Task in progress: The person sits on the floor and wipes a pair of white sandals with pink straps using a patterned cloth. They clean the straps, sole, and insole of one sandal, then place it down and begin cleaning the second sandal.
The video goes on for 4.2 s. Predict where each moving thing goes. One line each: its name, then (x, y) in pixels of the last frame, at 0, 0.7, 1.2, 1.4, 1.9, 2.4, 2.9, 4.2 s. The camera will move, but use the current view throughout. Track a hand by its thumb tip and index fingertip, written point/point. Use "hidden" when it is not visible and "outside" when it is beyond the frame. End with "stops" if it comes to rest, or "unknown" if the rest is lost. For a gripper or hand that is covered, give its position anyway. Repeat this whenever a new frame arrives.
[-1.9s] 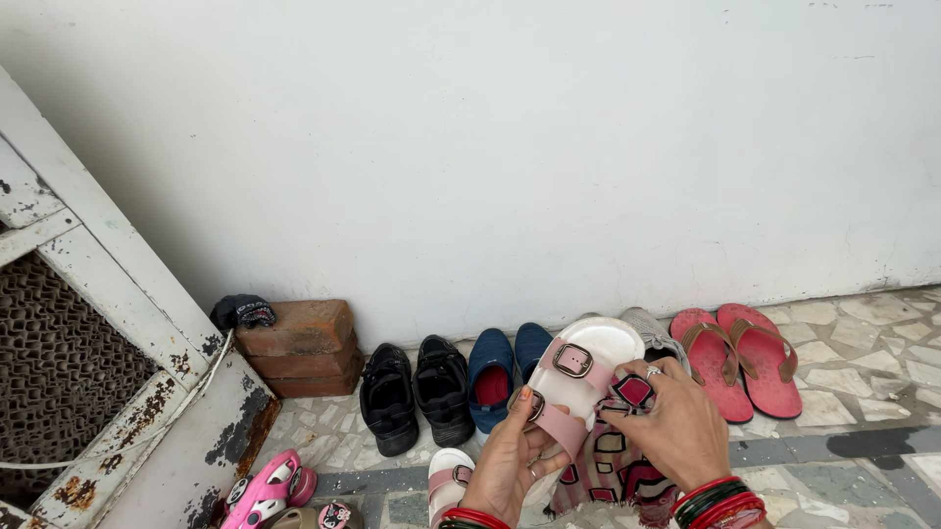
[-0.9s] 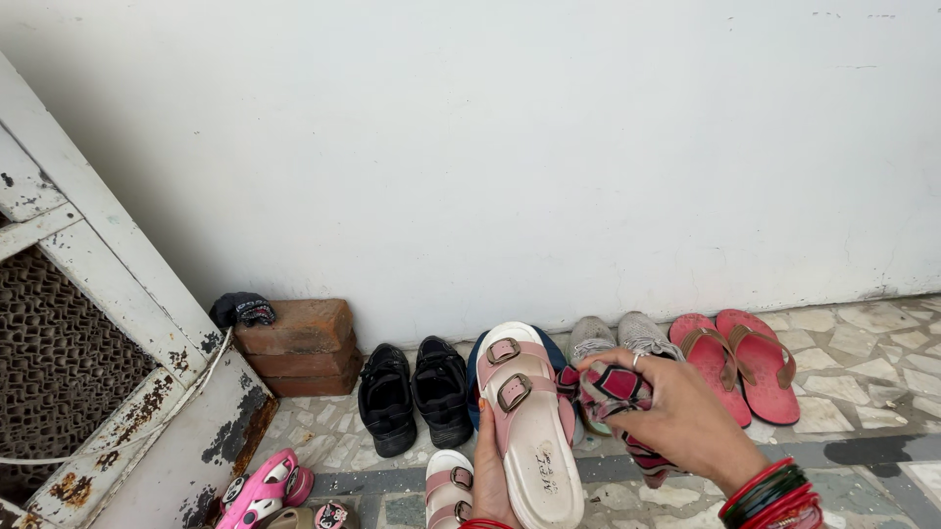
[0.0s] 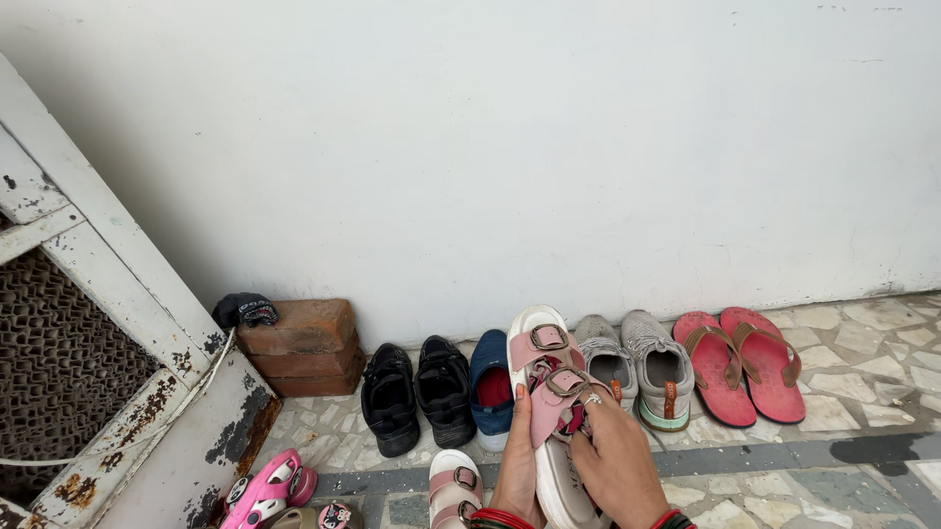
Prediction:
white sandal with pink straps: (556, 408) (503, 400) (499, 398) (482, 394) (461, 393) (479, 386) (435, 383) (468, 392)
pink patterned cloth: (568, 408) (530, 456) (536, 445) (530, 451) (536, 483) (544, 464) (587, 437) (602, 428)
left hand: (504, 393)/(547, 385) (460, 387)/(512, 371) (446, 384)/(492, 364) (451, 387)/(493, 369) (434, 383)/(466, 369) (456, 387)/(470, 379) (422, 381)/(408, 381) (424, 399)/(458, 372)
right hand: (579, 437)/(571, 390) (579, 480)/(509, 440) (574, 480)/(514, 425) (577, 478)/(511, 430) (584, 495)/(508, 464) (586, 474)/(515, 436) (623, 459)/(572, 428) (638, 393)/(620, 373)

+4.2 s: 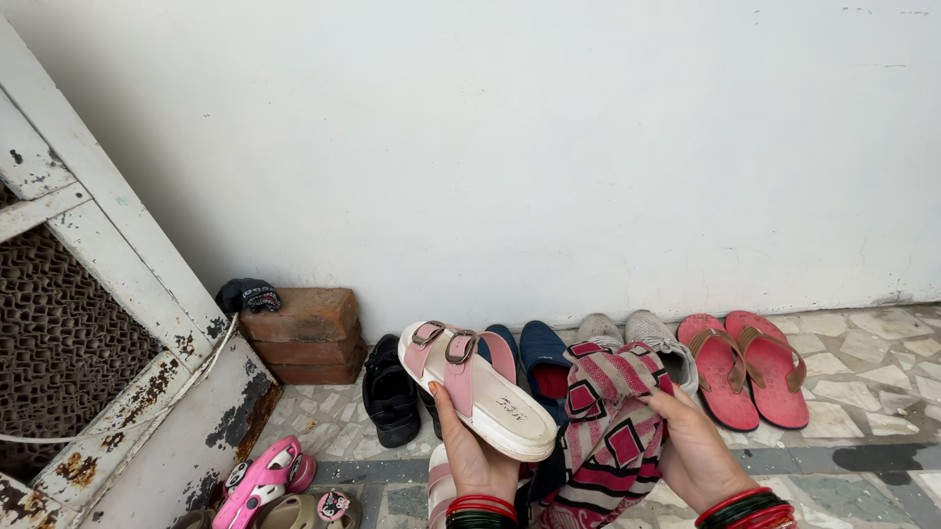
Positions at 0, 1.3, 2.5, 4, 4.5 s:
white sandal with pink straps: (473, 385) (468, 374) (551, 388) (582, 352) (572, 376)
pink patterned cloth: (609, 426) (606, 402) (591, 448) (591, 424) (608, 438)
left hand: (429, 391)/(464, 364) (415, 388)/(457, 355) (510, 383)/(546, 372) (538, 366)/(551, 353) (561, 362)/(568, 338)
right hand: (647, 392)/(628, 371) (630, 442)/(576, 378) (610, 462)/(561, 395) (621, 456)/(587, 361) (623, 468)/(615, 358)

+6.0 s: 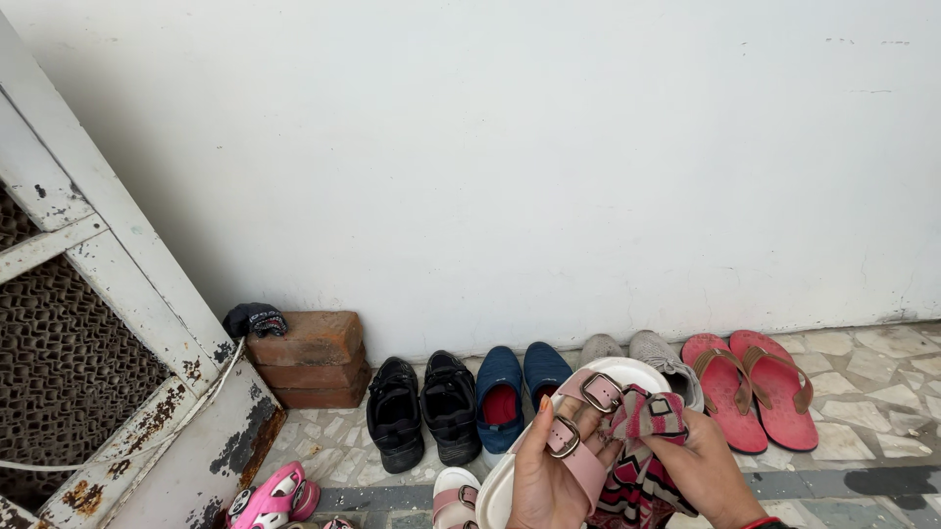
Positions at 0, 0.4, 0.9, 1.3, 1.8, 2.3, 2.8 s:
white sandal with pink straps: (569, 438) (553, 435) (547, 442) (561, 448) (579, 457) (571, 451) (555, 436)
pink patterned cloth: (640, 453) (612, 419) (619, 417) (663, 400) (663, 405) (677, 433) (672, 448)
left hand: (540, 398)/(591, 382) (575, 404)/(599, 397) (597, 413)/(607, 401) (576, 397)/(633, 381) (562, 414)/(622, 391) (529, 409)/(611, 388) (476, 409)/(544, 376)
right hand: (646, 430)/(638, 413) (623, 436)/(624, 372) (633, 443)/(620, 368) (656, 395)/(650, 382) (658, 393)/(658, 378) (695, 383)/(699, 365) (692, 434)/(691, 385)

